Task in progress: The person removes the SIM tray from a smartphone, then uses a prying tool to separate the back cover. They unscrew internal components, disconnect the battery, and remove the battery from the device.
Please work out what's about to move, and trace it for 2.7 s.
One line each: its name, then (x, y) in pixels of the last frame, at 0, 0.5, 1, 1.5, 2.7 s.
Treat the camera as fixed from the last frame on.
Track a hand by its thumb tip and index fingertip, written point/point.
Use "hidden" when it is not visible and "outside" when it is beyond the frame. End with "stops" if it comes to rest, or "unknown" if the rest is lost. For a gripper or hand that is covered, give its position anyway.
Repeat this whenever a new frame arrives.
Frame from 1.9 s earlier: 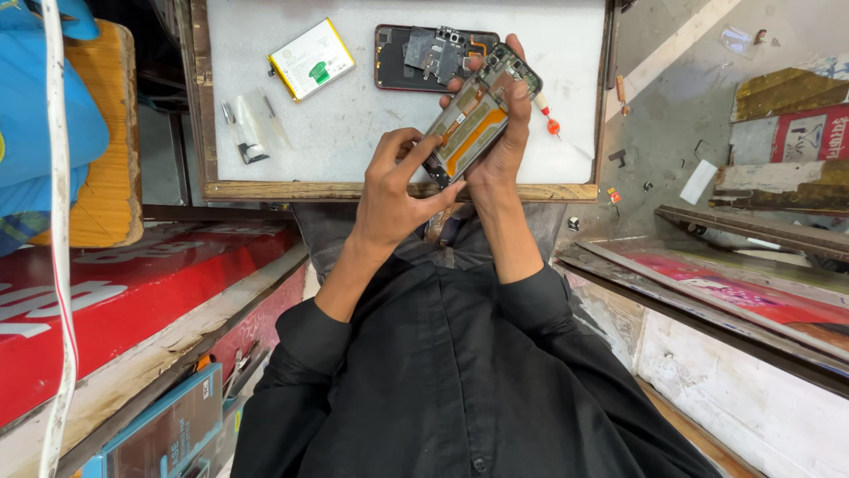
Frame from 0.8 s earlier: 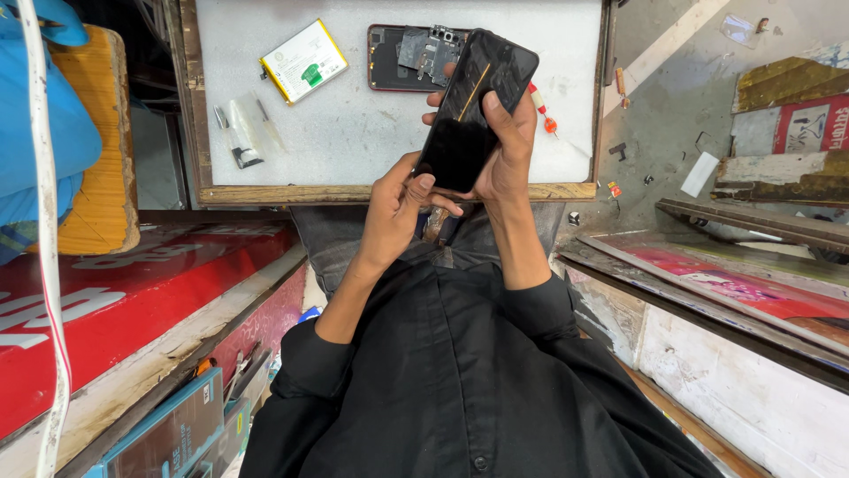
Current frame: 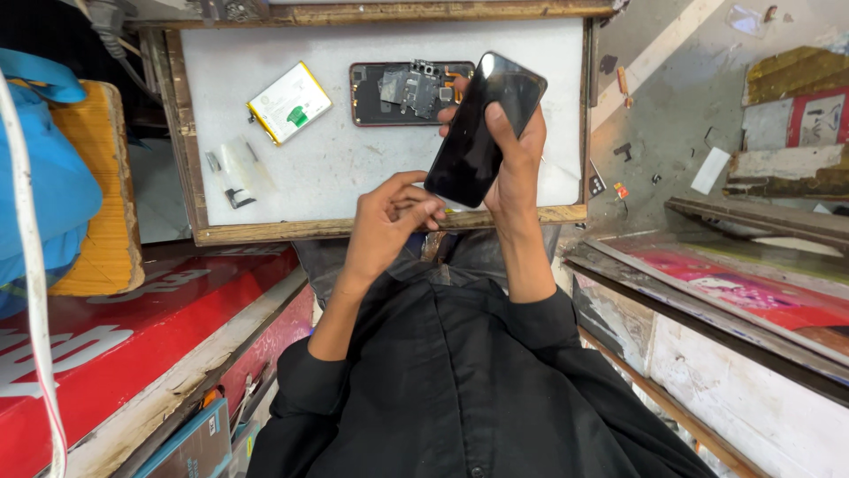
smartphone body with black screen: (484, 129) (498, 109) (497, 118) (499, 122) (625, 182)
left hand: (429, 200)/(432, 180) (417, 187)/(427, 179) (406, 199)/(409, 186) (391, 172)/(398, 163) (386, 124)/(388, 112)
right hand: (492, 105)/(483, 76) (555, 75)/(500, 52) (560, 86)/(500, 68) (511, 95)/(507, 78) (668, 169)/(650, 144)

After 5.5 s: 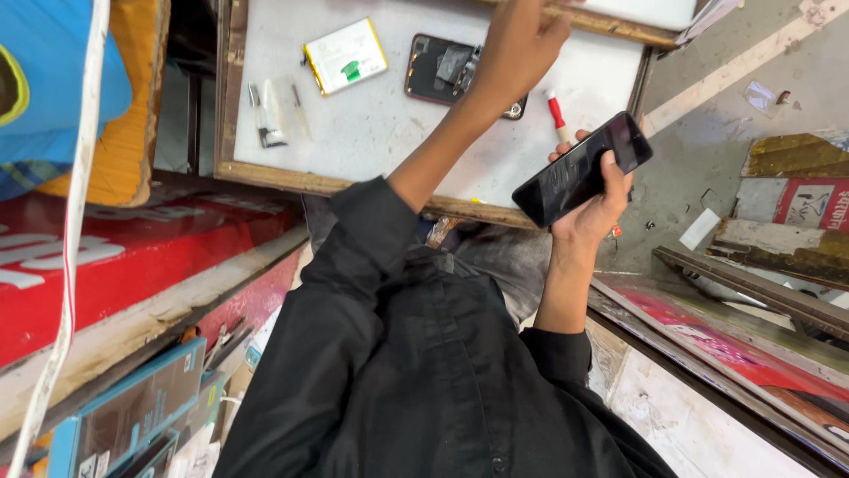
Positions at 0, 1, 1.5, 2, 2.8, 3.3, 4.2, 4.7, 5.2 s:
smartphone body with black screen: (582, 169) (610, 182) (607, 181) (604, 181) (604, 182) (596, 179) (562, 157) (578, 157) (574, 155)
phone back cover with internal parts: (456, 74) (456, 74) (456, 74) (466, 81) (458, 85) (455, 11) (472, 81) stops
right hand: (612, 157)/(610, 134) (652, 170)/(637, 154) (649, 167)/(630, 153) (646, 168)/(628, 151) (647, 170)/(630, 154) (642, 168)/(622, 150) (593, 135)/(575, 119) (611, 134)/(588, 122) (607, 136)/(583, 124)

